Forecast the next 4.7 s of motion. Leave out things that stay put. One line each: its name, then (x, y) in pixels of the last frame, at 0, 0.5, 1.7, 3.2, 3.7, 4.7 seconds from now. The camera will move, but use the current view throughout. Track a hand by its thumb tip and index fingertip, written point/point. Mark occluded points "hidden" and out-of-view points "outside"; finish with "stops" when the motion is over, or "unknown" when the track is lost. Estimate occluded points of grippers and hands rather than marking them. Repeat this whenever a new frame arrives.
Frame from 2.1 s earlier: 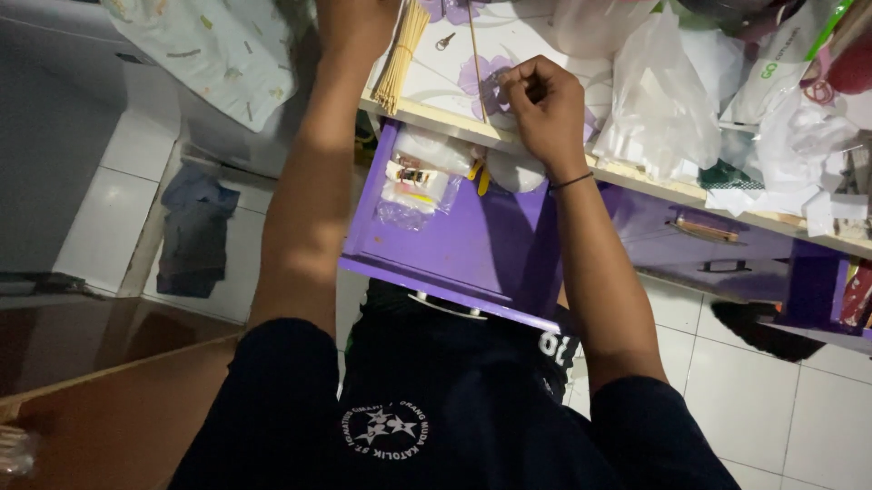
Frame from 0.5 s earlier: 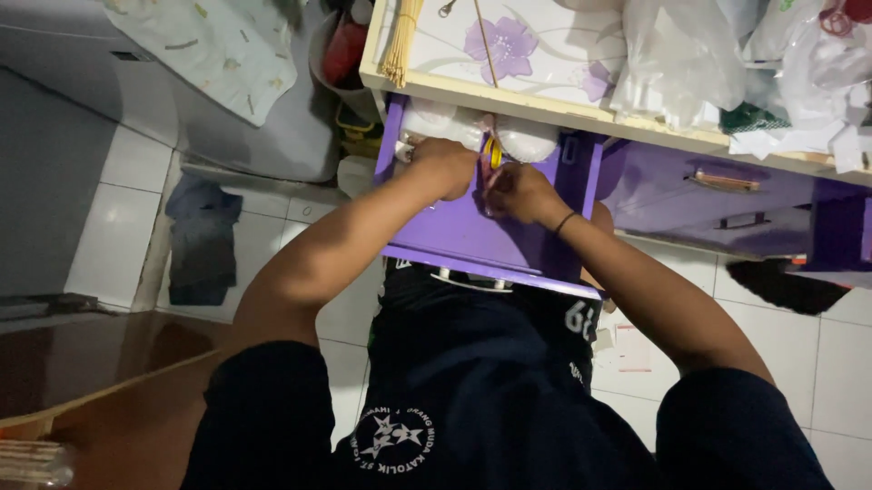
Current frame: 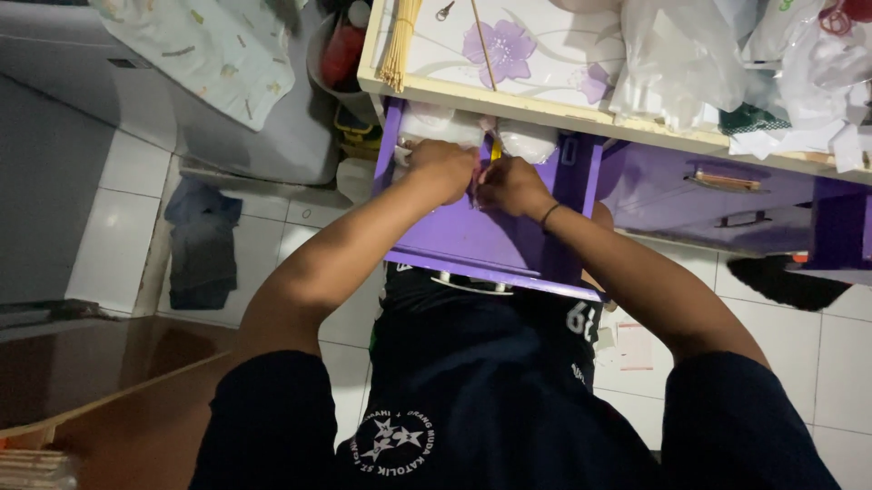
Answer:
pink sachet: (480, 182) (481, 185) (487, 151) hidden hidden hidden
large clear plastic bag: (674, 61) (674, 61) (674, 61) (674, 61) (708, 45) (491, 100)
left hand: (455, 178)/(462, 166) (450, 175)/(451, 171) (456, 177)/(451, 172) (622, 100)/(611, 76) (690, 30)/(638, 81) (383, 120)/(383, 90)
right hand: (474, 194)/(477, 185) (481, 204)/(479, 196) (470, 175)/(483, 162) (708, 55)/(736, 42) (764, 70)/(756, 84) (599, 154)/(616, 123)

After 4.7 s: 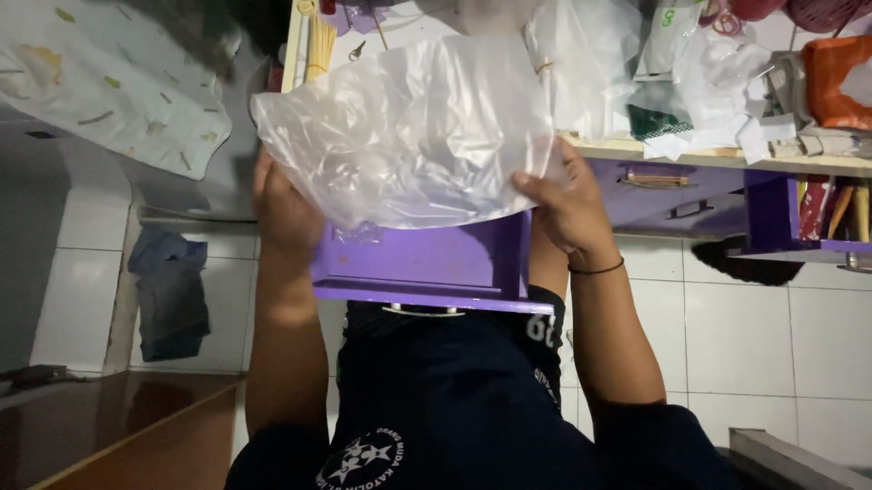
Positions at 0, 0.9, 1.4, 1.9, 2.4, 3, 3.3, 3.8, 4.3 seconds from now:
large clear plastic bag: (409, 133) (391, 65) (368, 64) (373, 57) stops
small translucent plastic bag: (589, 65) (589, 65) (589, 65) (578, 39) (620, 34) (669, 69) (610, 111) (586, 153) (571, 168)
left hand: (303, 165)/(301, 136) (264, 43)/(266, 44) (247, 52)/(219, 59) (514, 105)/(494, 96) (538, 86)/(529, 77) (612, 122)/(582, 22) (565, 150)/(573, 66) (537, 164)/(497, 155) (468, 111)/(499, 112)
right hand: (515, 175)/(528, 144) (468, 112)/(499, 48) (452, 122)/(458, 100) (540, 66)/(591, 20) (605, 13)/(597, 1) (694, 73)/(697, 68) (618, 144)/(627, 145) (611, 168)/(588, 172) (584, 161)/(600, 160)

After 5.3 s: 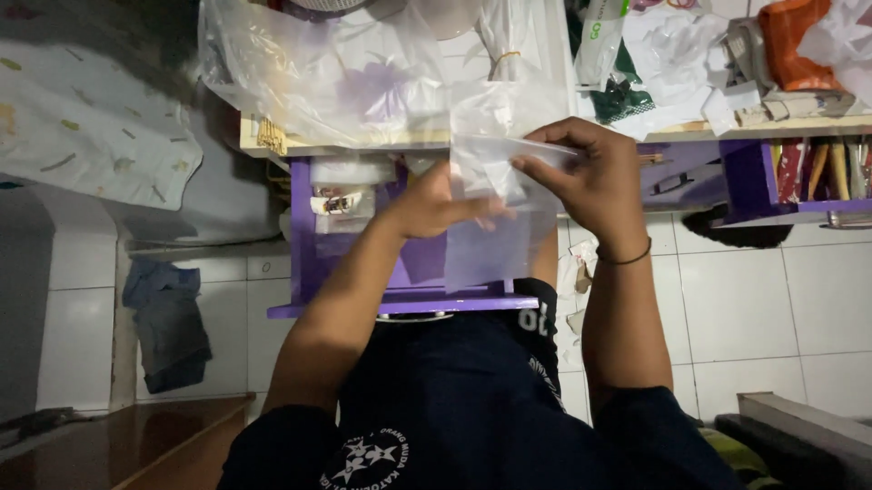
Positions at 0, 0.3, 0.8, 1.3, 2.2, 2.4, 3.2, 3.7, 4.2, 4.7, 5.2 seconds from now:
small translucent plastic bag: (501, 184) (498, 176) (504, 176) (483, 178) (496, 183) (493, 183) (503, 178) (510, 179) (515, 180) (523, 180) (556, 115)
left hand: (498, 207)/(506, 187) (496, 171)/(504, 170) (470, 172)/(484, 160) (469, 155)/(478, 131) (476, 172)/(487, 154) (471, 163)/(480, 147) (492, 175)/(496, 148) (494, 180)/(494, 155) (503, 187)/(504, 147) (496, 188)/(501, 152) (534, 120)/(522, 102)
right hand: (510, 161)/(527, 135) (535, 154)/(543, 112) (544, 168)/(550, 150) (527, 166)/(525, 157) (527, 184)/(518, 180) (554, 196)/(517, 168) (523, 184)/(529, 143) (517, 187)/(519, 165) (530, 207)/(522, 178) (539, 188)/(542, 180) (727, 75)/(731, 75)

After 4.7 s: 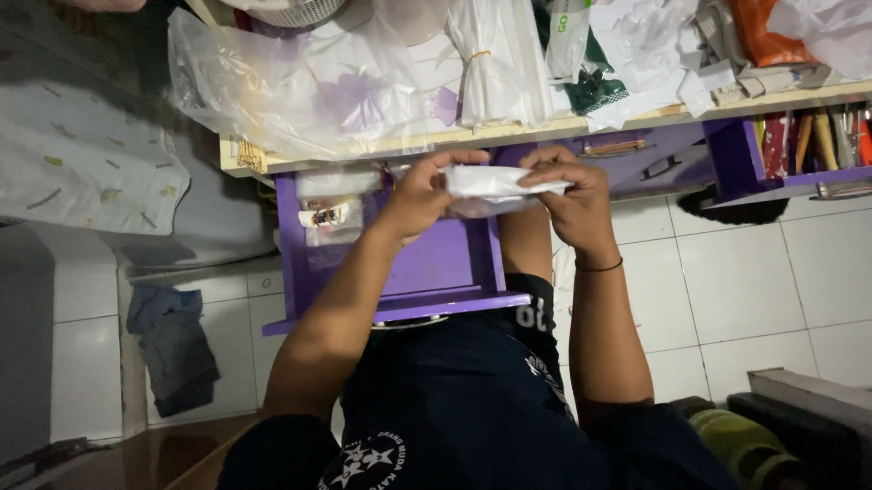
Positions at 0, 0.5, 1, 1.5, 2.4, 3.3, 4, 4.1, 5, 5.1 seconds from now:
small translucent plastic bag: (501, 182) (525, 117) (510, 109) (516, 108) (678, 202) (660, 266) (553, 150) (541, 148) (580, 168) (602, 183)
crumpled clear wrapper: hidden hidden (667, 30) (724, 40) (708, 247) hidden hidden hidden hidden hidden
thin clear plastic strip: hidden hidden hidden hidden hidden hidden hidden (639, 85) (694, 107) (679, 166)
left hand: (476, 192)/(480, 156) (507, 123)/(495, 106) (486, 124)/(469, 109) (496, 118)/(461, 78) (661, 255)/(668, 211) (648, 292)/(652, 264) (548, 209)/(541, 162) (536, 211)/(529, 165) (569, 229)/(567, 184) (588, 241)/(589, 196)
right hand: (520, 188)/(522, 181) (697, 62)/(701, 61) (647, 24)/(658, 30) (721, 29)/(739, 7) (703, 250)/(709, 255) (611, 326)/(634, 324) (627, 90)/(641, 57) (625, 88)/(627, 63) (692, 131)/(714, 129) (674, 187)/(694, 185)

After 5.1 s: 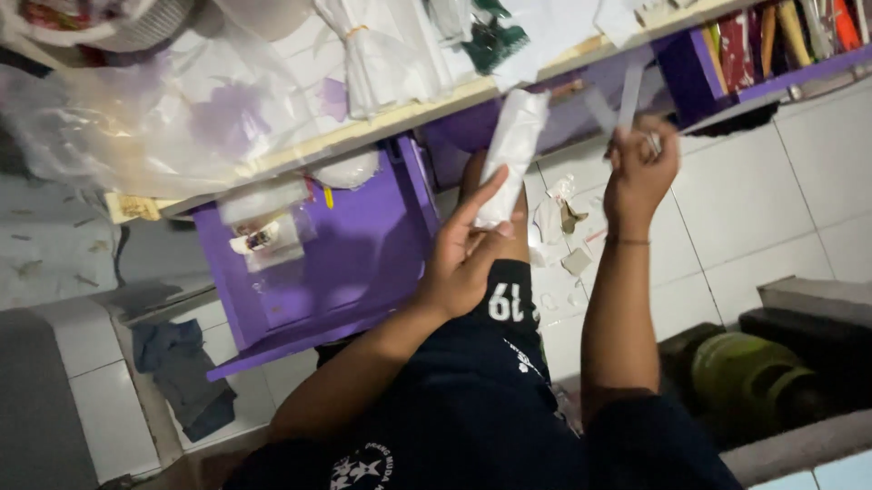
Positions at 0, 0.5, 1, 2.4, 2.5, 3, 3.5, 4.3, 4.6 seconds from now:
small translucent plastic bag: (511, 157) (588, 226) (526, 160) (217, 116) (206, 129) (111, 211) (218, 248) (207, 264) (252, 251)
thin clear plastic strip: (621, 102) (599, 268) hidden hidden hidden hidden hidden hidden hidden
dark green packet: (493, 37) (493, 37) (493, 37) (278, 186) (258, 202) (118, 345) outside stops
white and green cutlery packet: (450, 16) hidden hidden (324, 121) (319, 138) (330, 158) (305, 337) (379, 244) (344, 220)
left hand: (507, 227)/(502, 173) (580, 260)/(582, 228) (513, 225)/(511, 170) (313, 197)/(252, 144) (305, 205)/(239, 155) (213, 250)/(134, 221) (300, 299)/(221, 252) (263, 287)/(216, 260) (305, 285)/(272, 252)
right hand: (620, 128)/(642, 121) (603, 259)/(610, 262) (605, 121)/(607, 131) (361, 195)/(372, 152) (356, 197)/(373, 177) (379, 182)/(384, 167) (313, 285)/(312, 232) (385, 234)/(393, 210) (360, 216)/(342, 189)

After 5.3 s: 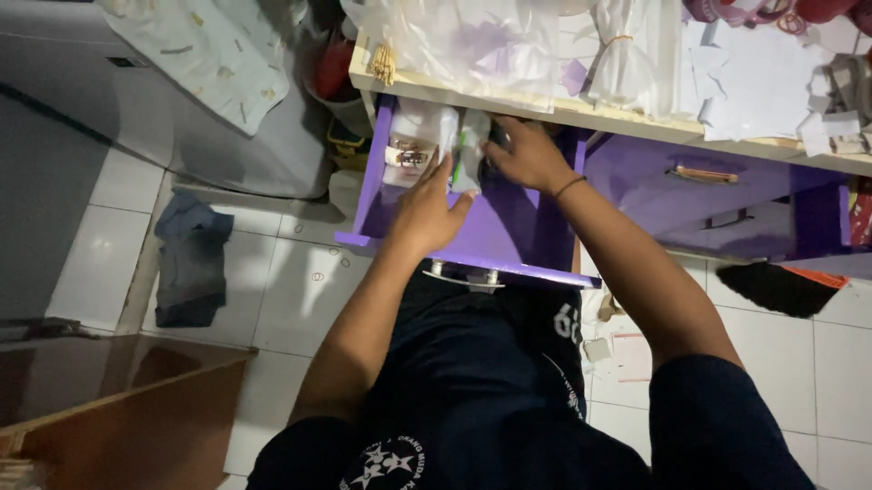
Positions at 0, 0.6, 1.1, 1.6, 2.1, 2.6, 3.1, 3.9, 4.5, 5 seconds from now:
small translucent plastic bag: (444, 139) (457, 136) (452, 130) (453, 128) (453, 125) (459, 140) (440, 138) (338, 118) stops
dark green packet: (496, 140) (514, 150) (519, 150) (520, 152) (509, 155) (527, 176) (527, 176) (498, 171) (491, 157) (496, 156)
round pack of white paper liners: hidden hidden (519, 133) (516, 133) (509, 137) (516, 133) (515, 152) (414, 180) stops
left hand: (472, 195)/(448, 156) (480, 207)/(458, 151) (476, 208)/(462, 139) (455, 179)/(465, 127) (473, 183)/(471, 129) (466, 203)/(456, 154) (459, 200)/(439, 150) (409, 188)/(344, 134) stops
right hand: (481, 144)/(491, 123) (506, 168)/(521, 138) (529, 157)/(532, 116) (524, 155)/(525, 124) (502, 165)/(523, 126) (537, 147)/(538, 145) (540, 170)/(545, 177) (501, 174)/(509, 157) (478, 139)/(503, 142) (519, 150)/(540, 141)

